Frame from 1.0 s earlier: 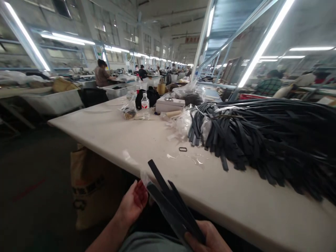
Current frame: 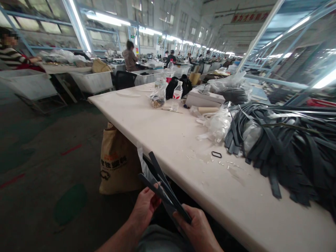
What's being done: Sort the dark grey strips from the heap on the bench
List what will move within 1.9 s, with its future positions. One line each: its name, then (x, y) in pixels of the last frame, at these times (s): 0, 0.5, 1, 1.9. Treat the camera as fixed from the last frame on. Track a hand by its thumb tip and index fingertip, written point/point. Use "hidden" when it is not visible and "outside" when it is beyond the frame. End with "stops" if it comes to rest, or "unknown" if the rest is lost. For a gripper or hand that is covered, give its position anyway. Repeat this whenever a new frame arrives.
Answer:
bunch of dark grey strips: (167, 193) (171, 185) (179, 189) (180, 189)
clear plastic sleeve: (148, 172) (158, 178) (162, 196) (175, 197)
left hand: (159, 186)/(157, 189) (164, 186)/(165, 189) (171, 193)/(170, 195) (177, 194)/(177, 197)
right hand: (175, 213)/(179, 225) (174, 203)/(179, 216) (180, 206)/(182, 218) (182, 206)/(181, 217)

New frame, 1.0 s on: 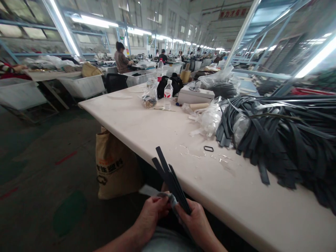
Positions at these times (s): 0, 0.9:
clear plastic sleeve: (158, 194) (169, 194)

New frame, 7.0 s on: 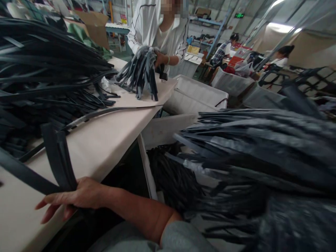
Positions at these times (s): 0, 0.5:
bunch of dark grey strips: (59, 169) (51, 171)
right hand: (42, 211)/(34, 216) (17, 204)/(23, 213)

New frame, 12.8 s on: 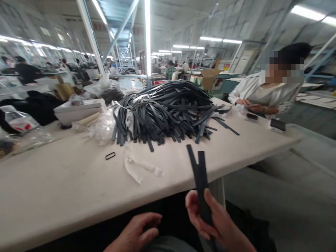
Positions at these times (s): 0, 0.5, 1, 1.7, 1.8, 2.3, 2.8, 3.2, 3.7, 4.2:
bunch of dark grey strips: (202, 185) (138, 190) (153, 165) (137, 181) (137, 180) (147, 183) (134, 204) (120, 212) (106, 221) (104, 218)
clear plastic sleeve: (144, 166) (144, 166) (144, 166) (139, 186) (136, 188) outside (88, 214) (92, 208) (84, 219) (84, 219)
left hand: (158, 231)/(162, 218) (130, 191)/(136, 196) (138, 198)/(147, 199) (143, 199)/(148, 206) (141, 200)/(146, 209) outside (67, 208)/(67, 204) (73, 208)/(73, 208) (61, 212)/(68, 214) (58, 219)/(62, 215)
right hand: (206, 190)/(188, 209) (136, 203)/(133, 211) (156, 170)/(159, 167) (137, 194)/(141, 197) (134, 192)/(140, 198) (137, 195)/(140, 198) (128, 217)/(136, 218) (124, 220)/(131, 221) (116, 226)/(124, 228) (112, 227)/(122, 228)

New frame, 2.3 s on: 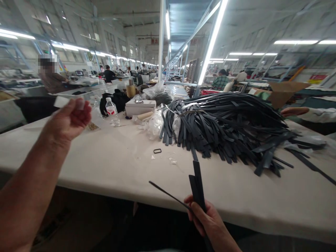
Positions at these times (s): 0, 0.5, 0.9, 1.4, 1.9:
bunch of dark grey strips: (197, 193) (180, 206) (167, 206) (154, 207) (152, 204)
clear plastic sleeve: (71, 104) (132, 192) (136, 188) (131, 194) (129, 194)
left hand: (79, 105)/(88, 106) (128, 180)/(131, 178) (132, 182)/(133, 183) (128, 182)/(130, 185) (122, 185)/(126, 184)
right hand: (190, 200)/(184, 204) (176, 216)/(181, 221) (171, 216)/(176, 221) (162, 217)/(167, 223) (158, 216)/(164, 222)

